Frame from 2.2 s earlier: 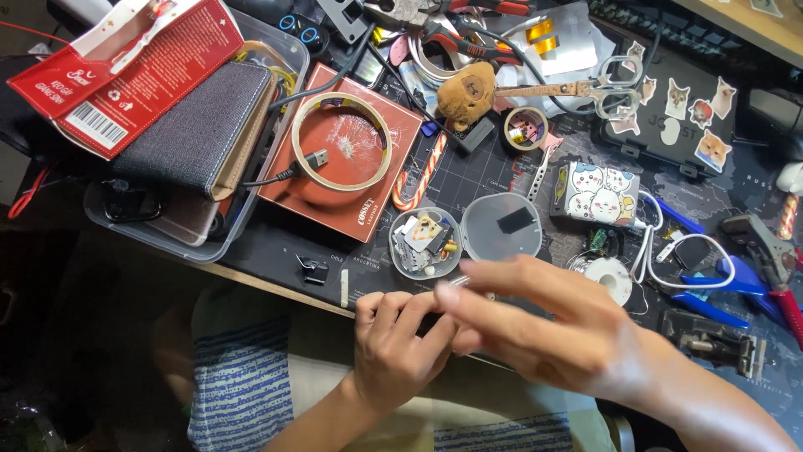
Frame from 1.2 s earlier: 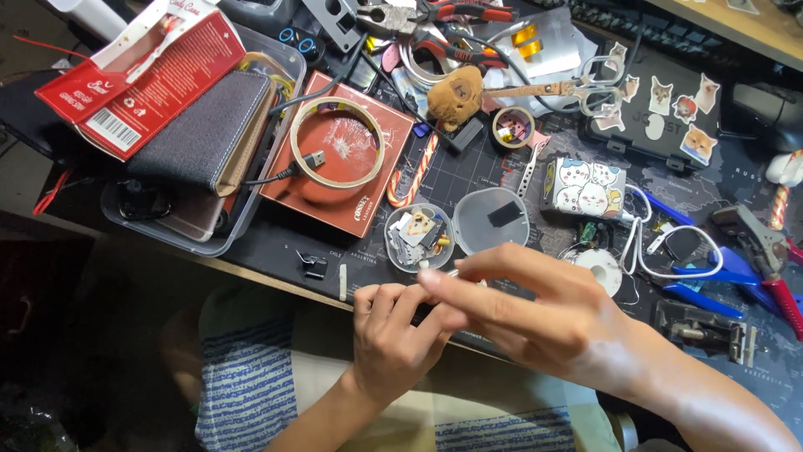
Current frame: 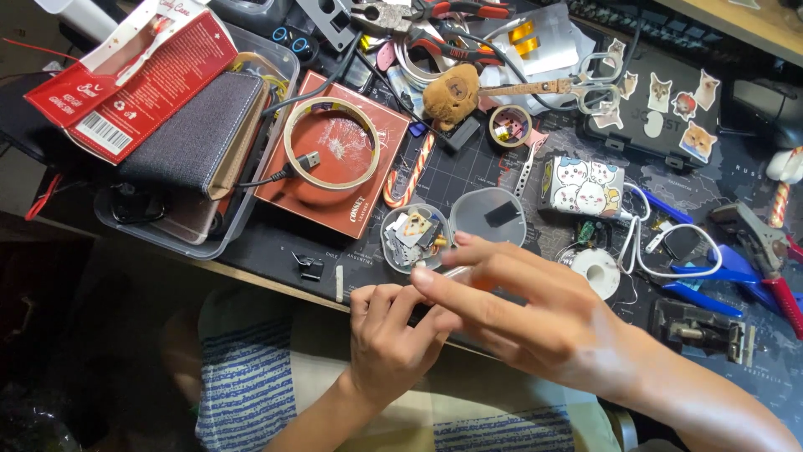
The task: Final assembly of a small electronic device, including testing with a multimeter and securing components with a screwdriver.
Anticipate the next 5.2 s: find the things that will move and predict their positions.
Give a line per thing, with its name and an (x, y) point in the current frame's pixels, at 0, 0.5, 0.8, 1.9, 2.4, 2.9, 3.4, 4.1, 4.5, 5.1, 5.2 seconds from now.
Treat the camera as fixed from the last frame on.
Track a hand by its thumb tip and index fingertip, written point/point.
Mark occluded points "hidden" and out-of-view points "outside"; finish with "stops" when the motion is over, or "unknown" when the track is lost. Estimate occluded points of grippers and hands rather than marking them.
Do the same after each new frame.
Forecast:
silver smartwatch body: (456, 286) (458, 287) (460, 288) (441, 354) (426, 351) (422, 364) (418, 344) (495, 306) (638, 235) (747, 182) (760, 184)
orange and black screwdriver: (462, 274) (514, 276) (552, 277) (509, 360) (503, 366) (527, 436) outside (721, 220) (717, 194) hidden hidden
white charging cable: (665, 249) (665, 249) (665, 249) (665, 249) (665, 249) (665, 249) (665, 249) (665, 249) (654, 242) (723, 269) (734, 270)
left hand: (452, 312)/(443, 308) (450, 317)/(445, 305) (464, 316)/(459, 293) (442, 367)/(442, 354) (422, 366)/(433, 357) (434, 376)/(436, 398) (401, 362)/(404, 357) (475, 318)/(486, 295) (622, 240)/(642, 219) (735, 189)/(739, 163) (742, 192)/(751, 165)
right hand: (460, 316)/(424, 281) (457, 319)/(423, 273) (502, 296)/(552, 216) (459, 365)/(465, 349) (447, 360)/(451, 346) (449, 380)/(489, 388) (774, 199)/(772, 164) (710, 230)/(677, 186) (658, 259)/(655, 235) (753, 227)/(741, 222) (763, 227)/(746, 224)

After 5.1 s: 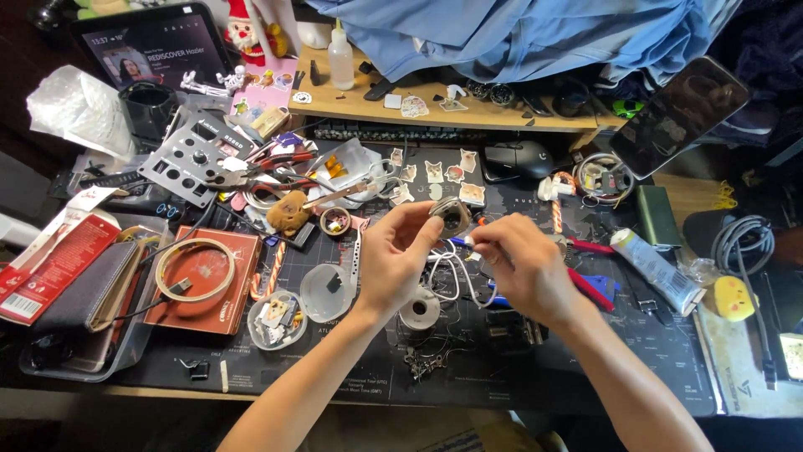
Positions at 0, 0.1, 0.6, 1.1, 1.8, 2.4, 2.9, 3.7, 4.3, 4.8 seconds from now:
silver smartwatch body: (449, 216) (451, 216) (496, 230) (510, 233) (490, 233) (483, 236) (481, 235) (481, 237) (478, 240) (485, 254)
white charging cable: (457, 274) (458, 273) (488, 289) (495, 277) (491, 269) (478, 272) (472, 279) (474, 275) (472, 274) (465, 287)
left hand: (442, 222)/(442, 206) (441, 224)/(442, 207) (493, 252)/(483, 233) (500, 253)/(496, 239) (483, 253)/(475, 237) (478, 253)/(469, 240) (473, 253)/(465, 240) (475, 259)/(462, 245) (472, 259)/(461, 247) (469, 268)/(463, 252)
right hand: (475, 241)/(469, 240) (476, 240)/(468, 240) (517, 240)/(501, 239) (526, 241)/(514, 229) (503, 247)/(501, 240) (499, 248)/(499, 243) (496, 249)/(496, 244) (500, 247)/(494, 248) (507, 245)/(502, 221) (500, 256)/(488, 238)

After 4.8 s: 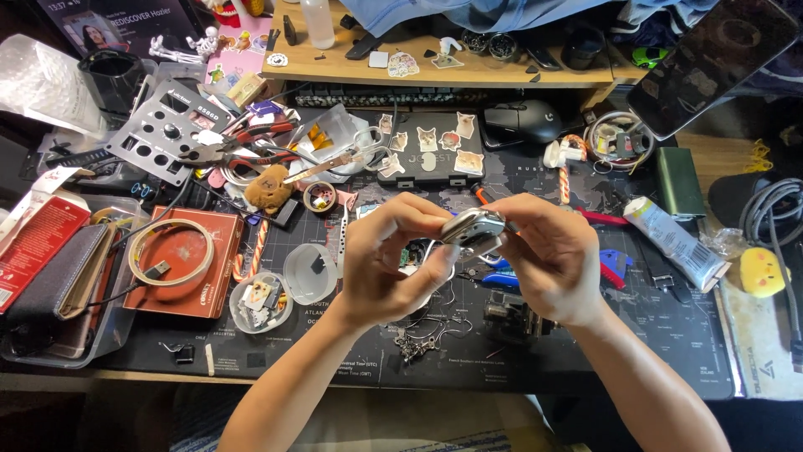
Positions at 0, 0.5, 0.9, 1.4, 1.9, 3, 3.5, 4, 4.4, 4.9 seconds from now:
silver smartwatch body: (473, 231) (477, 233) (482, 254) (500, 312) (500, 303) (500, 281) (494, 251) (462, 228) (468, 221) (477, 224)
white charging cable: (449, 269) (446, 273) (424, 263) (451, 242) (445, 239) (446, 231) (449, 289) (435, 269) (439, 272) (447, 279)
left hand: (454, 248)/(446, 229) (455, 250)/(447, 233) (460, 268)/(456, 246) (459, 326)/(470, 319) (459, 313)/(470, 305) (475, 286)/(486, 301) (461, 259)/(477, 263) (451, 225)/(454, 212) (459, 228)/(462, 207) (461, 234)/(473, 223)
right hand: (491, 232)/(477, 213) (495, 233)/(481, 221) (503, 245)/(487, 236) (553, 298)/(510, 273) (532, 327)/(496, 279) (523, 276)/(501, 256) (511, 258)/(497, 238) (482, 232)/(471, 211) (485, 224)/(481, 213) (492, 222)/(486, 210)

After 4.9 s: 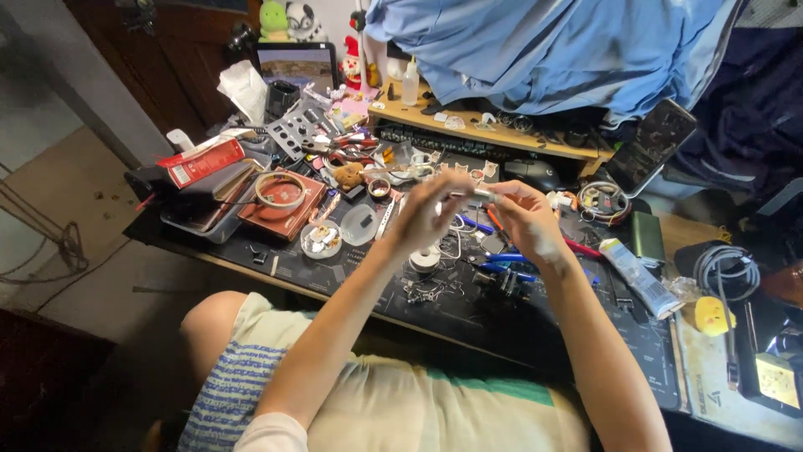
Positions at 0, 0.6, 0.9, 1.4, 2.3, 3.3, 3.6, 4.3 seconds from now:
silver smartwatch body: (481, 195) (480, 213) (474, 194) (396, 179) (380, 287) hidden hidden hidden
orange and black screwdriver: (499, 225) (499, 225) (499, 225) (499, 225) (499, 225) (589, 232) (555, 272) (461, 382)
white charging cable: (454, 239) (464, 194) (460, 228) (494, 230) (467, 218) stops
left hand: (469, 199)/(477, 189) (470, 215)/(477, 219) (467, 201)/(466, 193) (387, 191)/(389, 180) (375, 276)/(377, 274) (394, 275)/(396, 268) (400, 268)/(402, 268) (411, 278)/(408, 275)
right hand: (491, 196)/(488, 189) (489, 205)/(485, 190) (475, 201)/(481, 176) (539, 178)/(539, 176) (553, 241)/(548, 237) (586, 237)/(584, 214) unknown

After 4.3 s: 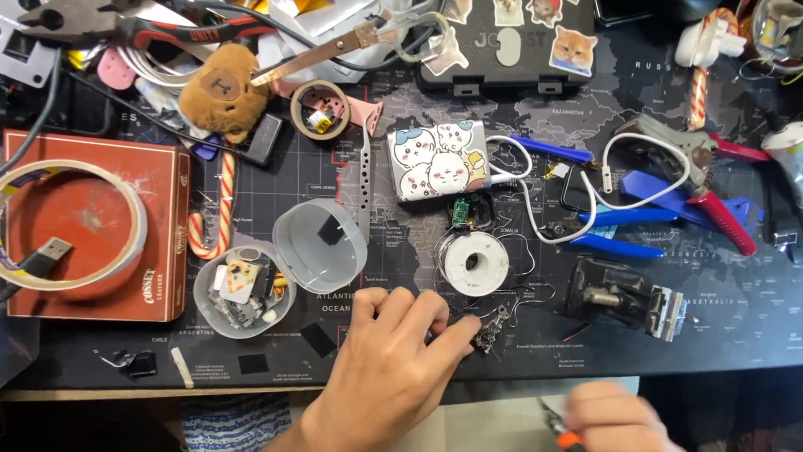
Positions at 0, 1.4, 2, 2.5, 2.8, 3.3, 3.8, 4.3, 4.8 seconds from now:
orange and black screwdriver: (565, 436) (568, 378) (559, 400) (553, 388) (559, 392) (552, 405) (567, 413) outside outside
left hand: (465, 330)/(460, 329) (443, 325)/(455, 323) (446, 327)/(455, 325) (447, 328)/(456, 325) (448, 329)/(453, 326) (431, 362)/(432, 355) (441, 357)/(433, 362) (322, 432)/(337, 429) (373, 431)/(380, 415)
right hand: (579, 430)/(578, 419) (535, 362)/(530, 361) (524, 380)/(524, 375) (519, 378)/(517, 368) (526, 382)/(522, 374) (515, 387)/(515, 382) (537, 408)/(534, 391) outside/(558, 444) outside/(433, 437)

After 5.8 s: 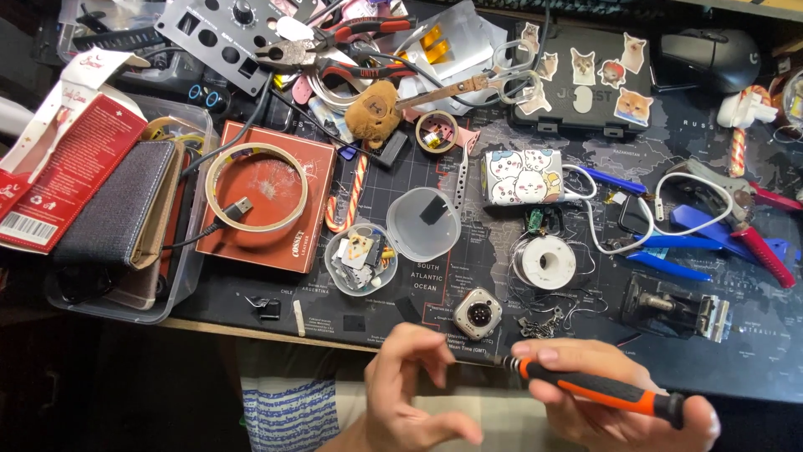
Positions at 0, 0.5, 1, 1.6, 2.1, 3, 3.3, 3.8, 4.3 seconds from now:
orange and black screwdriver: (587, 385) (541, 362) (535, 361) (548, 357) (523, 379) (505, 361) (501, 364) (497, 366) (477, 346)
left hand: (477, 433)/(443, 337) (482, 339)/(473, 307) (474, 331)/(469, 307) (469, 328)/(466, 305) (464, 329)/(465, 306) (467, 326)/(467, 305) stops
right hand: (678, 387)/(543, 366) (507, 362)/(581, 377) (549, 367)/(516, 343) (520, 362)/(519, 340) (573, 412)/(511, 352) (521, 404)/(534, 393) (501, 409)/(521, 379) (517, 415)/(507, 384) (506, 397)/(501, 382)

